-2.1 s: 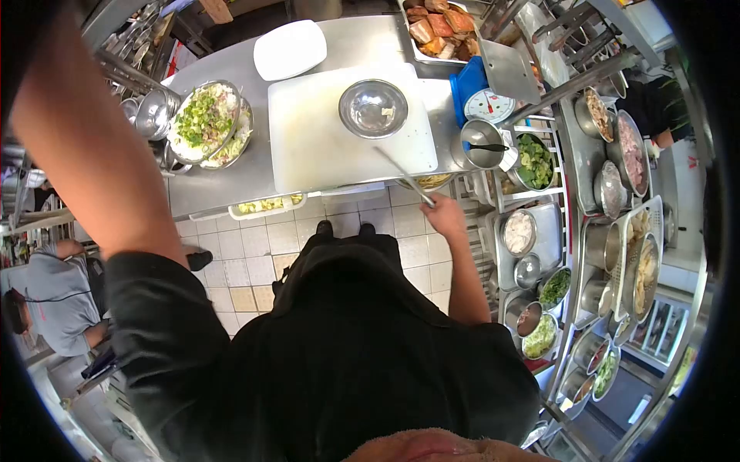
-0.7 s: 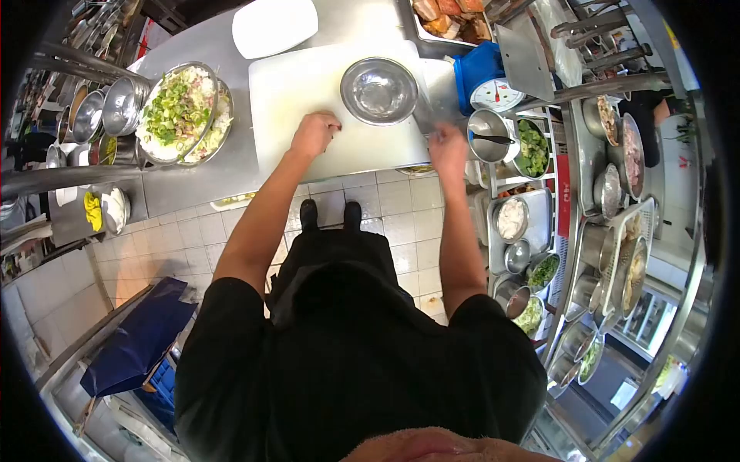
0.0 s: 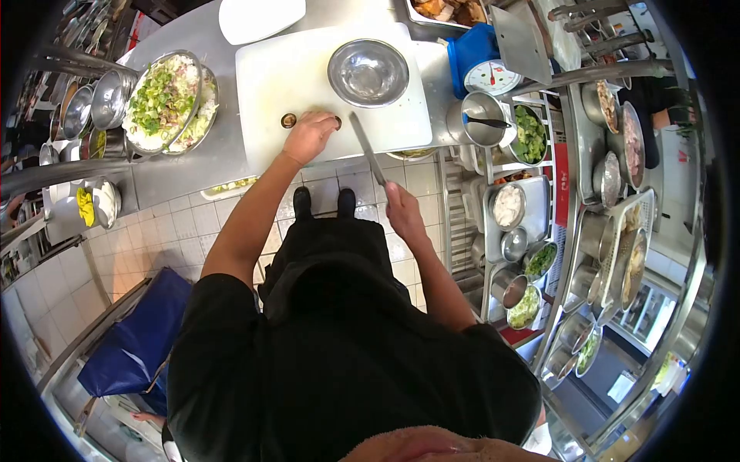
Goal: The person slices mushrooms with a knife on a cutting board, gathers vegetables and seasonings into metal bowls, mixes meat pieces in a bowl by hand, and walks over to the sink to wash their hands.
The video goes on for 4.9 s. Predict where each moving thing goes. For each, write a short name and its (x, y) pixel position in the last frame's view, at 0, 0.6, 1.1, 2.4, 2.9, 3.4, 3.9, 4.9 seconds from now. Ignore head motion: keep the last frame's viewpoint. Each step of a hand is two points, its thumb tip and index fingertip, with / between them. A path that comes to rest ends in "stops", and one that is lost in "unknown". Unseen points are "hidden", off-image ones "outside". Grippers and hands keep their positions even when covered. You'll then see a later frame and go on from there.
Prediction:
cleaver with red handle: (367, 148) (348, 139) (342, 135) (338, 135) (332, 136) (340, 136) (334, 135) (330, 132)
shiitake mushrooms: (335, 121) (333, 123) (311, 121) (329, 122) (304, 130) (326, 126) stops
left hand: (334, 129)/(336, 127) (331, 128)/(335, 126) (309, 131)/(312, 125) (322, 127)/(324, 126) (294, 137)/(295, 129) (317, 133)/(322, 128) (317, 133)/(321, 129) (283, 127)/(290, 120)
right hand: (391, 186)/(386, 190) (374, 170)/(370, 176) (367, 169)/(365, 180) (364, 168)/(363, 172) (360, 170)/(358, 184) (365, 169)/(364, 178) (358, 166)/(357, 170) (357, 167)/(356, 180)

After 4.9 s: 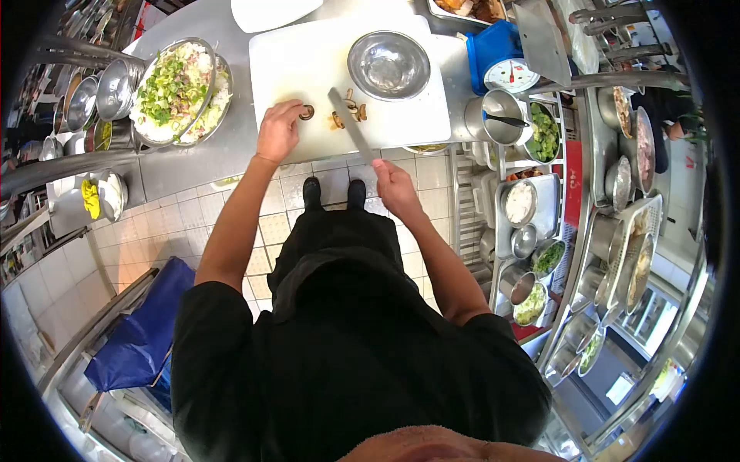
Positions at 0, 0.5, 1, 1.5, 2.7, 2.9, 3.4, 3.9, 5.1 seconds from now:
cleaver with red handle: (350, 125) (336, 129) (304, 144) (301, 136) (397, 146) (365, 141) (428, 125) (417, 102) (187, 193)
steel mixing bowl: (388, 66) (388, 66) (388, 66) (388, 66) (388, 66) (388, 66) (388, 66) (359, 103) (111, 202)
shiitake mushrooms: (343, 113) (348, 111) (335, 116) (336, 111) (347, 107) (356, 106) (393, 64) (340, 123) (103, 215)
steel bowl of white tofu strips: (112, 196) (112, 196) (112, 196) (112, 196) (112, 196) (112, 196) (112, 196) (112, 196) (92, 189)
left hand: (301, 119)/(308, 112) (324, 125)/(329, 122) (320, 129)/(322, 126) (316, 130)/(321, 125) (344, 109)/(331, 95) (363, 106)/(350, 90) (392, 62)/(386, 52) (323, 117)/(320, 114) (94, 204)/(97, 200)
right hand: (378, 162)/(376, 175) (370, 162)/(369, 169) (362, 158)/(366, 165) (355, 160)/(357, 164) (418, 173)/(410, 195) (380, 160)/(369, 176) (437, 161)/(424, 187) (434, 132)/(445, 118) (119, 202)/(129, 198)

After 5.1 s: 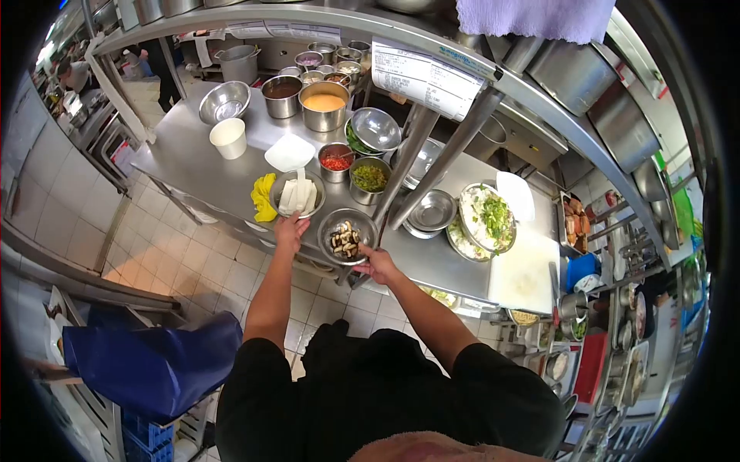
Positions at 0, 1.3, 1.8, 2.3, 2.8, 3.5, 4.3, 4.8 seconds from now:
paper order ticket: (289, 31) (317, 40) (318, 42) (319, 42) (317, 43) (318, 41) (325, 48) (325, 46)
left hand: (297, 211)/(294, 210) (229, 76)/(272, 37) (227, 82)/(268, 47) (229, 82)/(267, 50) unknown
right hand: (362, 245)/(359, 248) (329, 76)/(344, 60) (324, 59)/(323, 57) (330, 58)/(331, 57) (333, 58)/(332, 57) (333, 61)/(333, 61) (337, 63)/(335, 63) (341, 65)/(346, 58)

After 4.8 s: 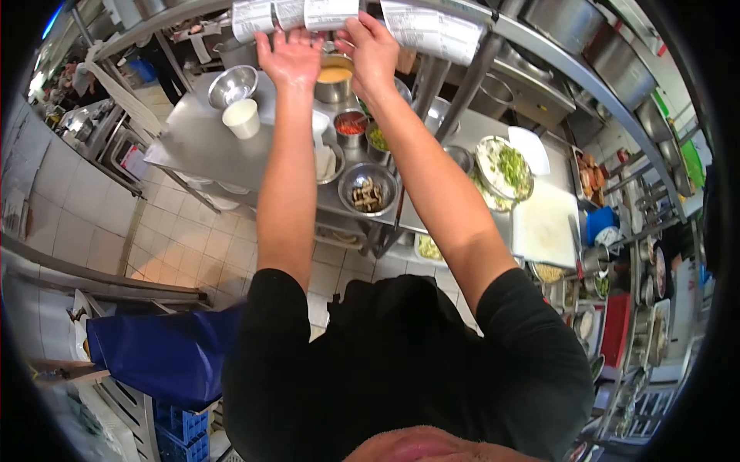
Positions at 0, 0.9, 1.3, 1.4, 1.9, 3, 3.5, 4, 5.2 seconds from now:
paper order ticket: (331, 13) (316, 9) (310, 7) stops
steel mixing bowl: hidden (380, 87) (295, 97) (291, 106) (340, 110) (353, 116) (324, 120) (329, 117) (330, 115)
bok choy piece: hidden hidden hidden hidden (398, 72) (337, 112) (311, 119) (315, 117) (321, 115)
bok choy piece: hidden hidden hidden hidden hidden (356, 60) (314, 113) (317, 111) (324, 109)
left hand: (256, 34)/(283, 19) (360, 88)/(362, 90) (275, 103)/(275, 103) (270, 111)/(270, 111) (316, 106)/(315, 108) (328, 113)/(326, 114) (300, 119)/(300, 120) (304, 116)/(305, 117) (309, 114)/(308, 115)
right hand: (351, 24)/(353, 19) (384, 170)/(380, 168) (381, 101)/(386, 104) (381, 102)/(390, 104) (391, 77)/(395, 81) (359, 52)/(360, 58) (364, 90)/(368, 89) (373, 108)/(383, 109) (372, 75)/(378, 74)

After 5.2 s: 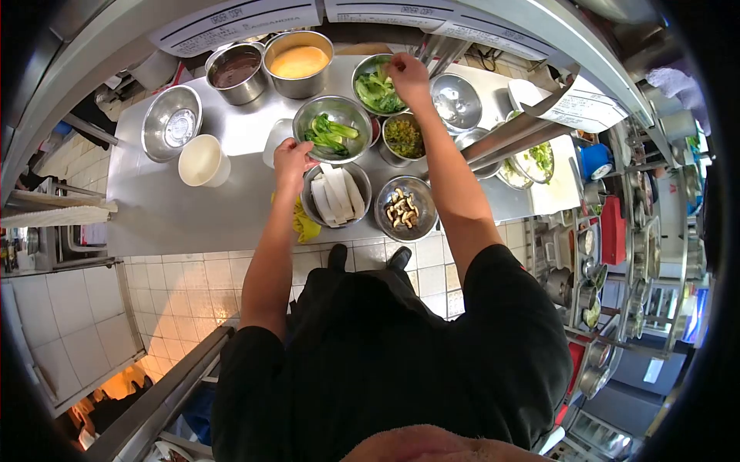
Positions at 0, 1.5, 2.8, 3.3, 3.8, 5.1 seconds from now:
steel mixing bowl: (332, 128) (349, 131) (305, 122) (303, 131) (317, 129) (326, 123)
small metal spoon: hidden hidden (356, 126) (354, 136) (319, 132) hidden
left hand: (311, 142)/(308, 144) (327, 142)/(325, 144) (285, 139)/(283, 141) (283, 148)/(281, 151) (301, 142)/(297, 146) (305, 137)/(301, 142)
right hand: (385, 68)/(390, 65) (398, 117)/(399, 114) (359, 129)/(361, 127) (352, 132)/(356, 132) (325, 120)/(324, 113) (372, 103)/(381, 97)

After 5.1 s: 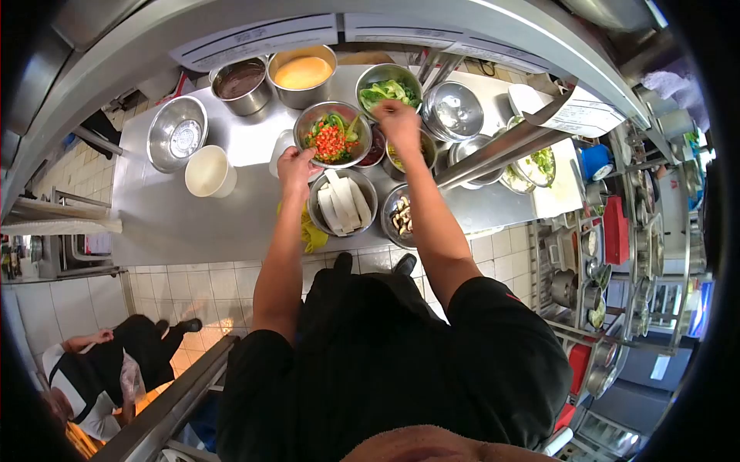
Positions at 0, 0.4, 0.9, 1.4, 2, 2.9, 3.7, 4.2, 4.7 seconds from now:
steel mixing bowl: (332, 134) (296, 137) (279, 137) (278, 133) (273, 134) (344, 99) (421, 186) (576, 262) (613, 285)
steel bowl of bok choy: (388, 90) (387, 93) (371, 126) (360, 143) (360, 143) (360, 143) hidden hidden hidden
left hand: (312, 148)/(308, 152) (277, 155)/(274, 159) (261, 157)/(259, 161) (262, 154)/(260, 157) (259, 155)/(259, 159) (321, 113)/(319, 116) (399, 204)/(398, 194) (570, 258)/(570, 254) (611, 277)/(610, 276)
right hand: (376, 113)/(386, 107) (406, 111)/(406, 118) (402, 134)/(403, 141) (389, 107)/(399, 110) (379, 117)/(382, 115) (352, 77)/(352, 74) (479, 212)/(477, 203) (613, 289)/(618, 282) (630, 333)/(628, 334)

